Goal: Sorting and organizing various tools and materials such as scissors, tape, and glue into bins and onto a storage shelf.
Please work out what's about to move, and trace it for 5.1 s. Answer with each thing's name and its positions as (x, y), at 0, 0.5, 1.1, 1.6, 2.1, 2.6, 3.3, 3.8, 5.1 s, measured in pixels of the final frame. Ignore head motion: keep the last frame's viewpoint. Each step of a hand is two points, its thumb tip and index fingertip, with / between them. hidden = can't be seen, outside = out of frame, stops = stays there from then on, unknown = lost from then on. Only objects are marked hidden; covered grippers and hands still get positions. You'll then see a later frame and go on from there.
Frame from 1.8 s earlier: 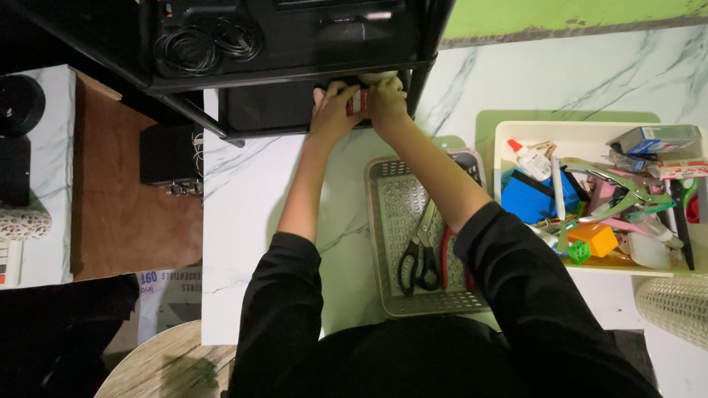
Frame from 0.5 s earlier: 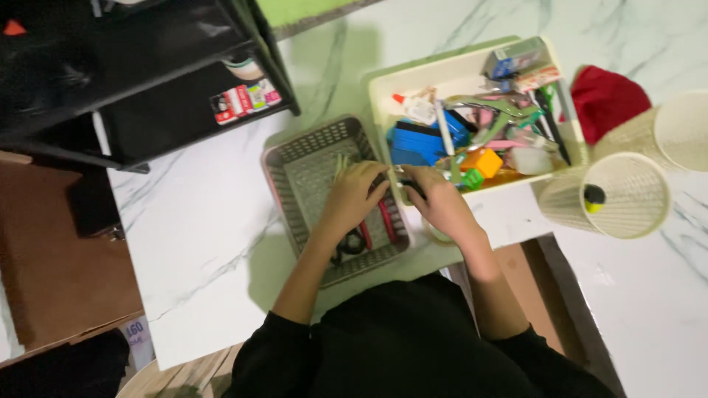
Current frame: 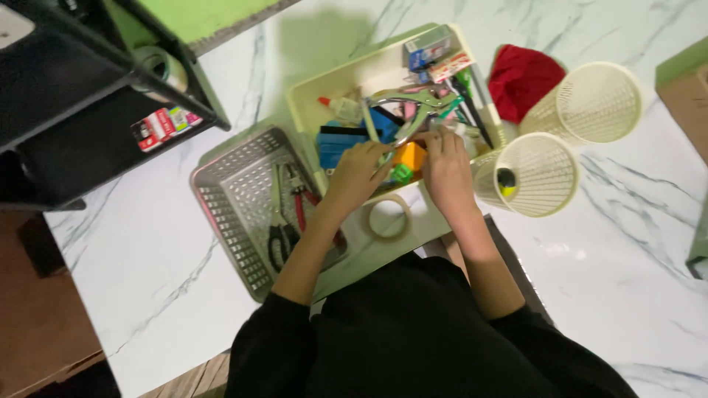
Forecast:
metal hole punch pliers: (424, 104) (435, 104) (413, 110) (318, 152) (261, 218) (266, 222) (272, 227) stops
orange cube punch: (409, 156) (409, 156) (409, 156) (409, 156) (409, 156) (409, 156) (409, 156) (422, 142) (374, 164)
left hand: (391, 165)/(389, 150) (441, 129)/(431, 105) (409, 121)/(399, 126) (293, 178)/(298, 188) (244, 249)/(237, 245) (259, 226)/(258, 223) (394, 184)/(398, 152) (396, 151)/(397, 125) (385, 176)/(365, 137)
right hand: (426, 160)/(420, 138) (454, 163)/(463, 138) (426, 156)/(428, 128) (326, 179)/(324, 165) (272, 238)/(272, 224) (285, 240)/(282, 231) (428, 151)/(434, 126) (441, 155)/(433, 118) (397, 151)/(383, 147)

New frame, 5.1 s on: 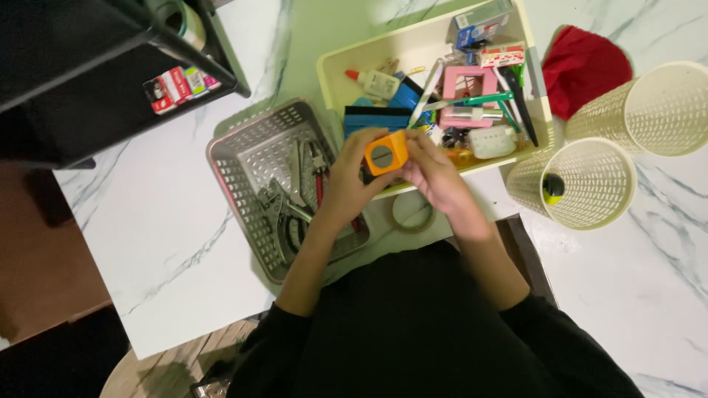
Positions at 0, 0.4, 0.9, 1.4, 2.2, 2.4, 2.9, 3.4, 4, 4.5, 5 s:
orange cube punch: (386, 154) (326, 170) (194, 177) (99, 67) (108, 52) (110, 48) (116, 39) stops
blue felt-edged squeegee: (372, 121) (372, 121) (372, 121) (372, 121) (372, 121) (372, 121) (372, 121) (352, 120) (335, 109) (322, 90) (359, 137)
blue felt-edged squeegee: (408, 95) (408, 95) (408, 95) (408, 95) (408, 95) (408, 95) (408, 95) (380, 84) (375, 109) (388, 62) (351, 112)
left hand: (396, 173)/(380, 129) (327, 192)/(305, 158) (190, 197)/(151, 171) (98, 76)/(73, 58) (94, 99)/(75, 82) (167, 133)/(161, 117) (317, 128)/(316, 106) (333, 118)/(336, 91) (315, 85)/(316, 85) (281, 68)/(291, 62) (346, 113)/(341, 95)
right hand: (413, 143)/(398, 136) (325, 178)/(327, 140) (189, 204)/(181, 166) (125, 106)/(89, 68) (130, 138)/(101, 108) (188, 158)/(172, 137) (344, 135)/(344, 103) (393, 81)/(391, 66) (380, 123)/(377, 100) (389, 52)/(397, 49) (341, 111)/(355, 83)

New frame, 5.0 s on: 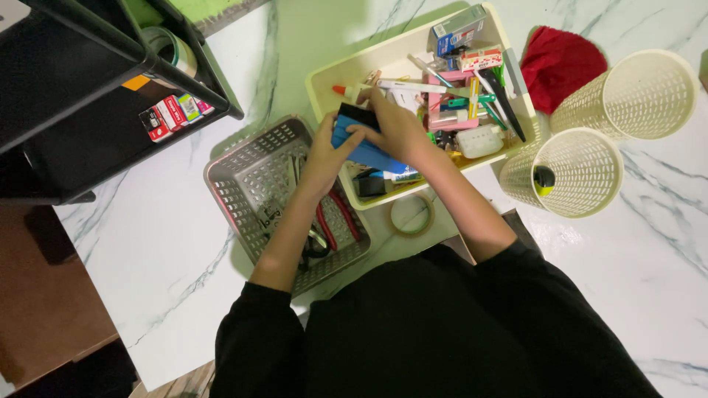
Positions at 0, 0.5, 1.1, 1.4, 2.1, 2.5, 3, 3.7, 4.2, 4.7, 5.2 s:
blue felt-edged squeegee: (370, 153) (347, 147) (339, 144) (332, 144) (282, 196) (224, 201) (40, 85) (71, 32) outside outside (74, 11)
blue felt-edged squeegee: (360, 129) (344, 136) (335, 134) (328, 133) (275, 188) (218, 192) (34, 71) (48, 16) outside outside outside
white plastic scraper: (405, 97) (384, 109) (390, 111) (366, 120) (242, 195) (179, 204) outside (29, 11) (23, 7) (19, 3) (39, 16)
left hand: (358, 131)/(351, 113) (331, 138)/(322, 122) (310, 136)/(313, 127) (303, 138)/(303, 126) (241, 187)/(235, 177) (174, 197)/(165, 185) outside (34, 13)/(29, 29) (27, 29)/(2, 22) (23, 30)/outside (193, 135)/(187, 119)
right hand: (353, 129)/(364, 101) (395, 112)/(393, 86) (389, 107)/(395, 96) (377, 101)/(373, 100) (239, 186)/(236, 169) (183, 205)/(178, 182) (45, 122)/outside (37, 32)/(2, 18) (64, 57)/(22, 28) (63, 57)/(24, 16) (205, 146)/(179, 112)

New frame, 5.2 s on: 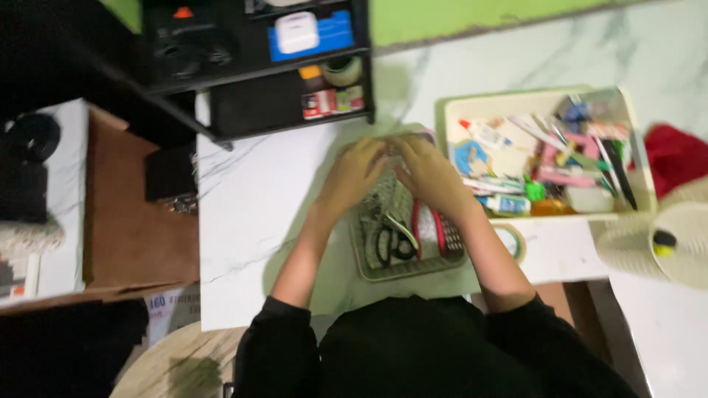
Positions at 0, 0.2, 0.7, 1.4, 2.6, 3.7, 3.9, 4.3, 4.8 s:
pink plastic frame: (566, 158) (566, 158) (566, 158) (579, 172) (526, 171) (246, 106) (249, 111) (244, 114) (233, 106)
left hand: (386, 158)/(384, 144) (437, 193)/(436, 185) (574, 212)/(594, 187) (526, 191)/(522, 175) (495, 178)/(496, 159) (234, 124)/(222, 116) (249, 122)/(228, 110) (245, 125)/(229, 112) (279, 138)/(276, 123)
right hand: (394, 169)/(390, 136) (444, 199)/(445, 173) (587, 224)/(622, 200) (553, 192)/(635, 158) (547, 175)/(567, 158) (253, 123)/(262, 88) (258, 116)/(263, 95) (257, 114)/(266, 105) (285, 142)/(264, 115)

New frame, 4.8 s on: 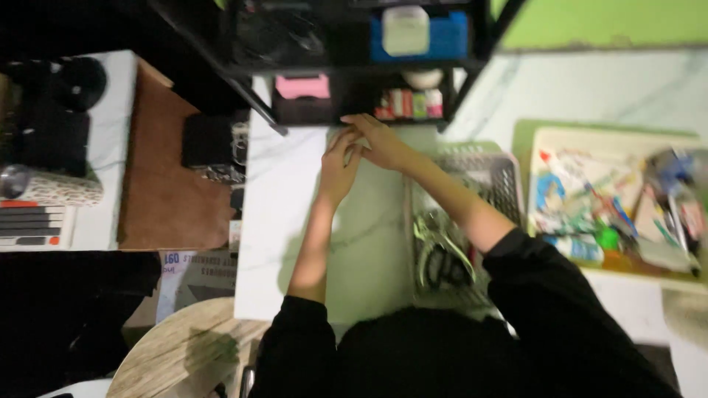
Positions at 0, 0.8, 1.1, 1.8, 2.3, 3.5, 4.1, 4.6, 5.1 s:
gray and blue staple box: (670, 169) (670, 169) (670, 169) (663, 201) (623, 196) (416, 169) (359, 84) hidden hidden
small blue staple box: (686, 228) (686, 228) (686, 228) (686, 228) (690, 240) (462, 186) (397, 86) hidden hidden
left hand: (357, 147)/(358, 131) (581, 266)/(584, 259) (628, 268)/(637, 260) (690, 226)/outside (658, 221)/(656, 196) (423, 192)/(411, 169) (366, 83)/(352, 72) (354, 72)/(354, 75) (352, 72)/(346, 64)
right hand: (359, 149)/(344, 118) (607, 282)/(621, 263) (661, 301)/(684, 291) (667, 268)/(676, 255) (690, 250)/(704, 236) (469, 193)/(479, 174) (409, 92)/(412, 87) (399, 73)/(399, 68) (388, 76)/(388, 74)

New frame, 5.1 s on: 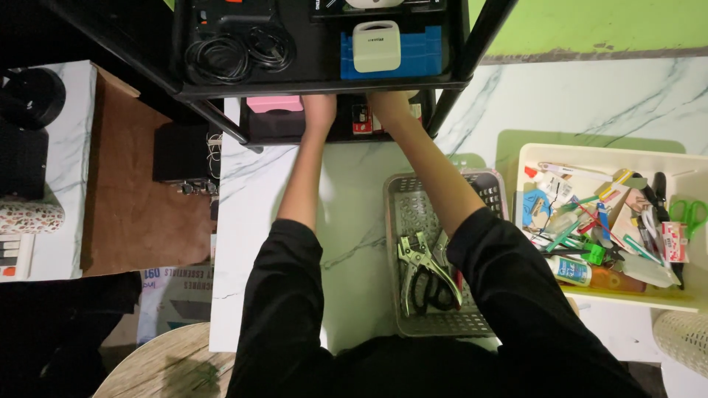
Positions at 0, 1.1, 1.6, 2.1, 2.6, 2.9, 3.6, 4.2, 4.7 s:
flat orange packet: (625, 217) (625, 217) (625, 217) (625, 217) (628, 231) (668, 254) (571, 259) (389, 192) (313, 122)
left hand: (331, 82)/(325, 74) (374, 159)/(374, 144) (541, 285)/(549, 267) (617, 247)/(624, 228) (615, 253)/(603, 239) (646, 259)/(646, 242) (551, 261)/(537, 230) (363, 190)/(365, 179) (293, 136)/(283, 124)
right hand: (369, 86)/(369, 85) (398, 176)/(400, 157) (559, 281)/(571, 264) (635, 301)/(653, 292) (643, 308)/(661, 294) (645, 307)/(668, 290) (570, 264)/(565, 252) (416, 195)/(413, 183) (340, 132)/(341, 110)

